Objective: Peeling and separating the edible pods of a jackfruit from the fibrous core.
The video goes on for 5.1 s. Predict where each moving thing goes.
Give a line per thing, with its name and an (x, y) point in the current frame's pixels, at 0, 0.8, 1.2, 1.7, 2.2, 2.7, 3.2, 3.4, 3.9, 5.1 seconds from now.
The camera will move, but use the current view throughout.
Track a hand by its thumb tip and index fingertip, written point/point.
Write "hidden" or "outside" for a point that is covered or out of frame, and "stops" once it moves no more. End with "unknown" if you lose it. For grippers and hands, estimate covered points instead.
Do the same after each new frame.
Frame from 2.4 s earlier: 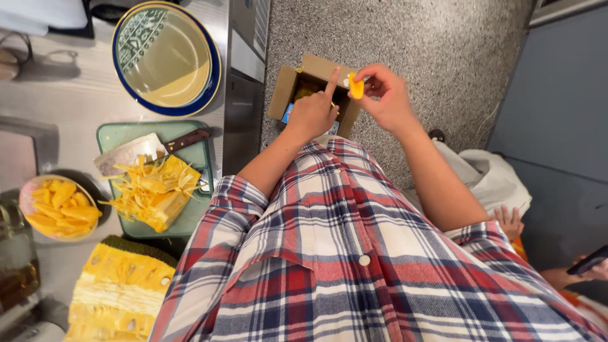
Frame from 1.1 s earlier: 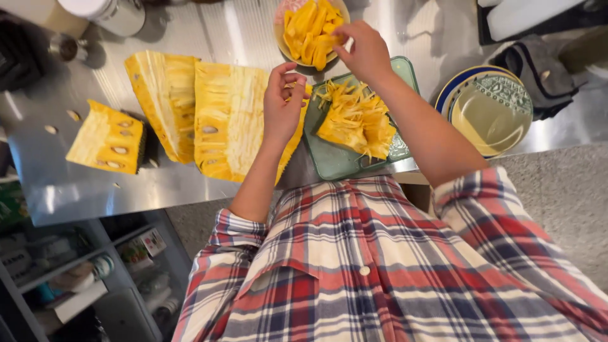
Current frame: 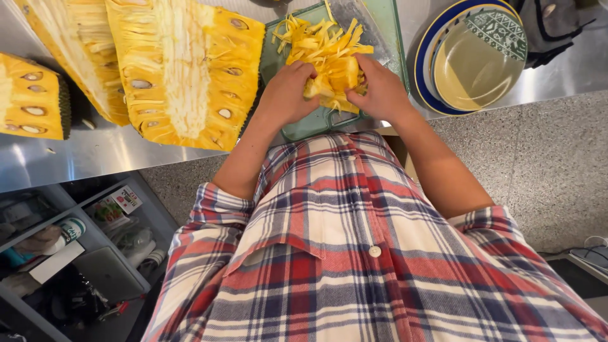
stringy jackfruit chunk: (328, 65) (315, 65) (316, 69) (303, 64) (299, 62) (307, 73) (310, 73) (310, 70) (314, 66) (301, 99)
long yellow jackfruit pod: hidden (340, 70) (348, 76) hidden hidden hidden hidden hidden (389, 53) (310, 62)
left hand: (318, 100)/(312, 78) (320, 99)/(313, 77) (315, 96)/(307, 75) (315, 99)/(308, 78) (316, 99)/(307, 79) (317, 98)/(308, 78) (317, 97)/(309, 77) (317, 95)/(308, 75) (320, 92)/(311, 70) (309, 69)/(314, 74)
right hand: (348, 93)/(356, 55) (338, 85)/(345, 58) (348, 90)/(352, 64) (318, 79)/(336, 53) (322, 81)/(335, 50) (339, 81)/(344, 57) (348, 95)/(339, 78) (356, 88)/(343, 78) (378, 61)/(387, 39) (330, 67)/(327, 58)

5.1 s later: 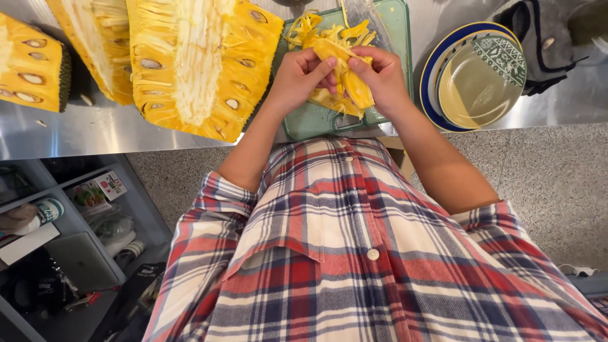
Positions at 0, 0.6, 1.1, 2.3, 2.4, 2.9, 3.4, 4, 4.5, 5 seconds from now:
long yellow jackfruit pod: (333, 55) (300, 36) (316, 38) (393, 28) (405, 20) (374, 45) (361, 51) (358, 49) (357, 50) (348, 55)
strip of jackfruit fibers: (358, 89) (383, 88) hidden hidden hidden hidden hidden hidden hidden hidden
left hand: (332, 61)/(335, 67) (305, 47)/(304, 65) (321, 49)/(326, 42) (333, 57)/(342, 45) (328, 56)/(337, 46) (354, 70)/(355, 27) (354, 67)/(354, 48) (354, 64)/(355, 52) (352, 67)/(360, 35) (340, 66)/(350, 37)
right hand: (352, 63)/(349, 54) (373, 63)/(370, 57) (358, 60)/(358, 38) (403, 33)/(402, 17) (420, 25)/(420, 10) (385, 45)/(396, 17) (366, 59)/(361, 48) (363, 54)/(360, 49) (358, 59)/(356, 55) (353, 63)/(355, 57)

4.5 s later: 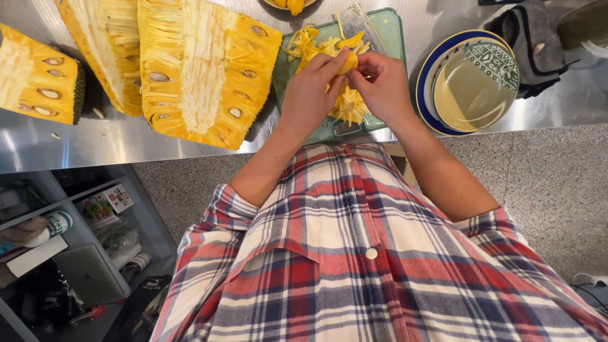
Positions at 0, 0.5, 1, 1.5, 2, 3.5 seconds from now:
long yellow jackfruit pod: (347, 63) (339, 68) (323, 72) (315, 66) (312, 73) (323, 80)
left hand: (343, 79)/(348, 49) (332, 78)/(340, 52) (325, 78)/(331, 70) (315, 68)/(318, 73) (310, 72)/(320, 65) (327, 94)/(328, 64)
right hand: (349, 72)/(347, 68) (345, 76)/(346, 70) (337, 82)/(328, 71) (331, 65)/(327, 52) (345, 61)/(341, 62) (358, 150)/(357, 143)

